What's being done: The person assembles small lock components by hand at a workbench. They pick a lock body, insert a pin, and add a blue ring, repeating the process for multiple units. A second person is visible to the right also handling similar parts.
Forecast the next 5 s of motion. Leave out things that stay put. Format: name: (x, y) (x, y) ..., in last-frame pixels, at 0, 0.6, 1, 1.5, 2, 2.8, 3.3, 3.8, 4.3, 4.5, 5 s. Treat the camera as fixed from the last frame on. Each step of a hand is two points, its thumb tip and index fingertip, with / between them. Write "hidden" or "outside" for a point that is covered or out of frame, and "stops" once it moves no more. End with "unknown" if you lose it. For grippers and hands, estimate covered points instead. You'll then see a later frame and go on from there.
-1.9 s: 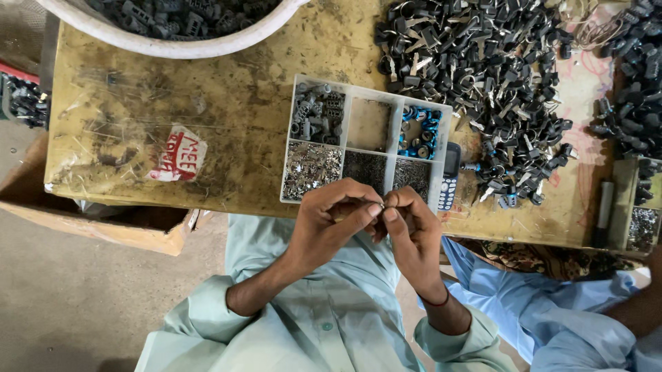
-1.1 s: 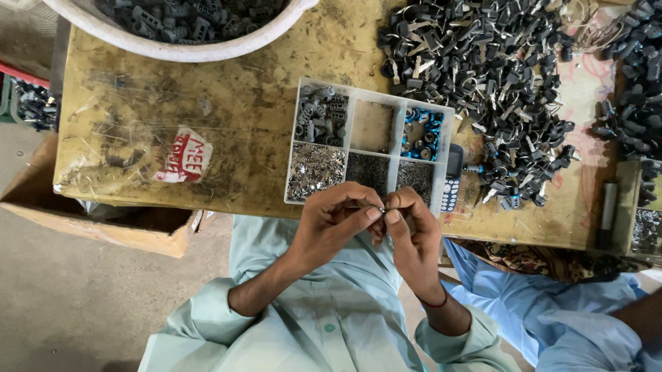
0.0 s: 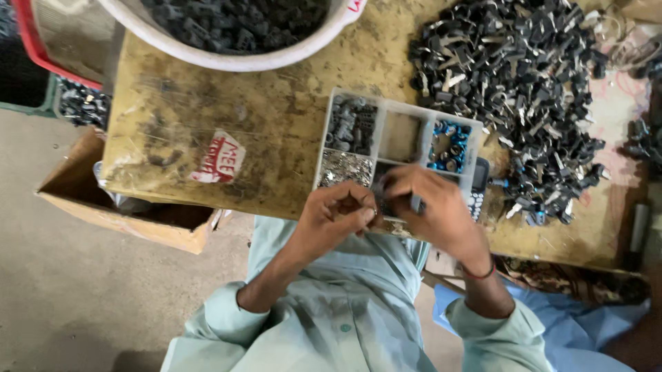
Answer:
bunch of black keys with blue-capped lock cylinders: (525, 198) (525, 198) (525, 198) (525, 198) (525, 198) (525, 198) (525, 198) (525, 198) (513, 197) (524, 209) (466, 258)
small metal shutter with spring: (374, 212) (387, 221) (386, 222) (384, 222) hidden hidden hidden hidden hidden hidden hidden
grey lock cylinder body: (381, 188) (395, 217) (394, 226) (390, 226) (388, 229) (395, 219) (398, 223) (383, 235) (376, 235) (380, 239) (410, 244)
blue ring cap: hidden hidden hidden hidden hidden (407, 217) (409, 230) (379, 244) (384, 239) (388, 242) (417, 247)
left hand: (368, 213)/(368, 211) (383, 223)/(377, 222) (383, 228)/(374, 227) (382, 227)/(373, 229) (379, 236)/(385, 222) (376, 231)/(393, 222) (377, 242)/(396, 230) (367, 243)/(389, 227) (380, 248)/(386, 230) (383, 254)/(392, 234) (408, 255)/(420, 234)
right hand: (396, 202)/(394, 193) (408, 223)/(389, 205) (405, 227)/(398, 214) (404, 232)/(397, 217) (437, 170)/(438, 162) (423, 230)/(414, 200) (422, 237)/(410, 225) (391, 248)/(389, 215) (505, 214)/(511, 191) (519, 211)/(533, 203) (449, 255)/(460, 238)

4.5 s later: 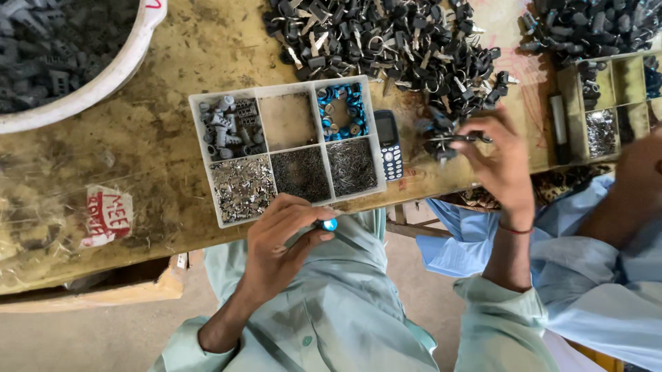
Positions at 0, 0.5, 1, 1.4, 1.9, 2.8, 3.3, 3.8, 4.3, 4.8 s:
bunch of black keys with blue-capped lock cylinders: (449, 139) (401, 211) (396, 204) (452, 151) (441, 146) stops
grey lock cylinder body: (320, 223) (347, 218) (354, 230) hidden hidden hidden hidden hidden hidden hidden
blue ring cap: (329, 223) (354, 218) (359, 232) hidden hidden hidden hidden hidden hidden hidden
left hand: (330, 236)/(329, 215) (351, 228)/(351, 205) (356, 245)/(360, 222) (293, 201)/(289, 164) (250, 204)/(244, 202) (308, 211)/(312, 202) (316, 211)/(319, 199) (325, 213)/(326, 210) (319, 208)/(319, 201) (318, 198)/(327, 198)
right hand: (448, 142)/(458, 130) (391, 212)/(391, 193) (378, 232)/(353, 203) (494, 124)/(504, 86) (308, 197)/(293, 178) (333, 202)/(329, 200) (338, 203)/(331, 202) (331, 208)/(330, 187) (367, 166)/(372, 159) (336, 205)/(340, 201)

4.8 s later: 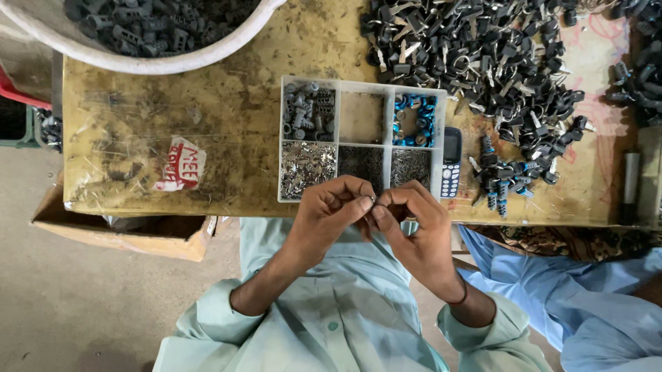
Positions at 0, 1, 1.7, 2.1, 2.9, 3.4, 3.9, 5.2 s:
small metal shutter with spring: (372, 202) (368, 222) (371, 217) (352, 197) hidden hidden hidden hidden
grey lock cylinder body: hidden hidden hidden (363, 192) (364, 215) (380, 220) (377, 219) (374, 201)
left hand: (364, 199)/(372, 201) (365, 226)/(369, 221) (362, 220)/(368, 217) (350, 196)/(349, 198) (360, 225)/(362, 208) (375, 232)/(380, 223) (373, 229)/(376, 219) (352, 224)/(370, 209)
right hand: (378, 211)/(384, 207) (378, 224)/(383, 216) (332, 87)/(318, 77) (387, 193)/(363, 179) (389, 209)/(377, 185) (420, 129)/(423, 120) (406, 122)/(413, 117) (395, 201)/(388, 185)

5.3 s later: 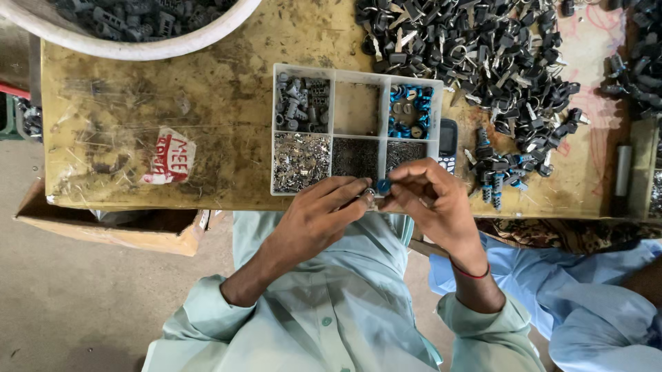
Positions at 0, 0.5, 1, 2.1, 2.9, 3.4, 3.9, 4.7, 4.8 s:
bunch of black keys with blue-capped lock cylinders: (495, 168) (495, 168) (495, 168) (515, 174) (416, 214) (519, 187) (505, 164) stops
grey lock cylinder body: (368, 193) (369, 190) (362, 197) (355, 215) (382, 230) hidden hidden hidden hidden
blue ring cap: (384, 186) (374, 189) hidden (362, 217) (387, 231) hidden hidden hidden hidden
left hand: (349, 214)/(360, 203) (349, 210)/(367, 193) (339, 226)/(356, 206) (360, 227)/(367, 206) (371, 245)/(388, 225) (351, 206)/(363, 182) (280, 178)/(276, 175) (312, 195)/(314, 184) (331, 196)/(332, 186)
right hand: (393, 192)/(389, 174) (385, 197)/(381, 181) (369, 204)/(369, 196) (568, 171)/(556, 167) (422, 246)/(395, 204) (535, 164)/(538, 127) (352, 190)/(348, 172) (350, 183)/(347, 171) (358, 192)/(355, 180)

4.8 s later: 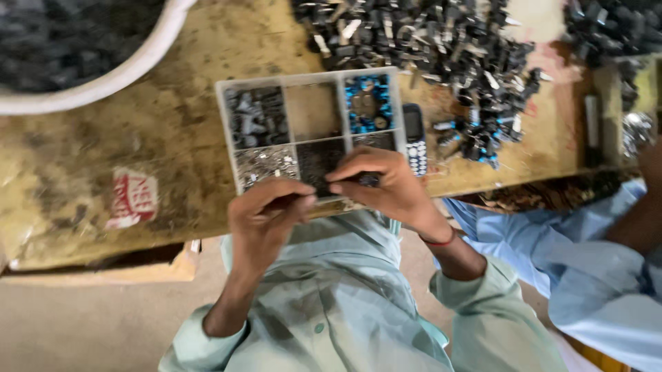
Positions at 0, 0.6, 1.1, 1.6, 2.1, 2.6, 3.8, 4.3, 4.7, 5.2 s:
small metal shutter with spring: (314, 194) (343, 190) (347, 187) (351, 223) (341, 201) (345, 199) (352, 212) (351, 221) (342, 207) (337, 198)
left hand: (310, 199)/(309, 189) (329, 192)/(330, 182) (329, 204)/(336, 186) (340, 222)/(343, 220) (337, 204)/(337, 202) (339, 201)/(339, 199) (343, 213)/(341, 205) (343, 226)/(348, 224) (333, 211)/(340, 207) (329, 201)/(332, 201)
right hand: (336, 190)/(331, 179) (360, 190)/(358, 181) (349, 192)/(352, 181) (352, 224)/(361, 202) (392, 171)/(391, 161) (390, 159)/(395, 149) (355, 213)/(366, 199) (361, 232)/(359, 215) (271, 111)/(263, 88) (281, 92)/(279, 85)

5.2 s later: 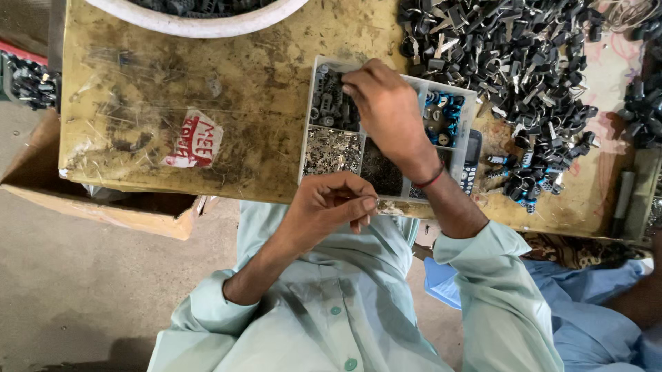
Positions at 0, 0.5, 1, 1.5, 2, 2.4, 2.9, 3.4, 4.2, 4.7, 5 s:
grey lock cylinder body: hidden (385, 194) (383, 195) (389, 203) (388, 202) (388, 203) (388, 208) (374, 211) (385, 197) (395, 205) (391, 204)
blue ring cap: hidden hidden hidden hidden hidden hidden hidden hidden (442, 139) (414, 200) (395, 206)
left hand: (368, 201)/(370, 203) (366, 195)/(368, 194) (372, 200)/(372, 200) (378, 206)/(370, 208) (379, 204)/(378, 203) (377, 206)/(374, 207) (382, 213)/(377, 211) (379, 219)/(372, 205) (371, 213)/(384, 203) (376, 226)/(386, 214) (376, 229)/(377, 223)
right hand: (348, 86)/(349, 78) (384, 203)/(390, 182) (386, 198)/(390, 179) (409, 204)/(388, 188) (410, 208)/(390, 187) (408, 203)/(394, 190) (408, 209)/(396, 199) (376, 222)/(392, 205) (449, 140)/(443, 132) (422, 212)/(414, 190) (401, 215)/(393, 192)

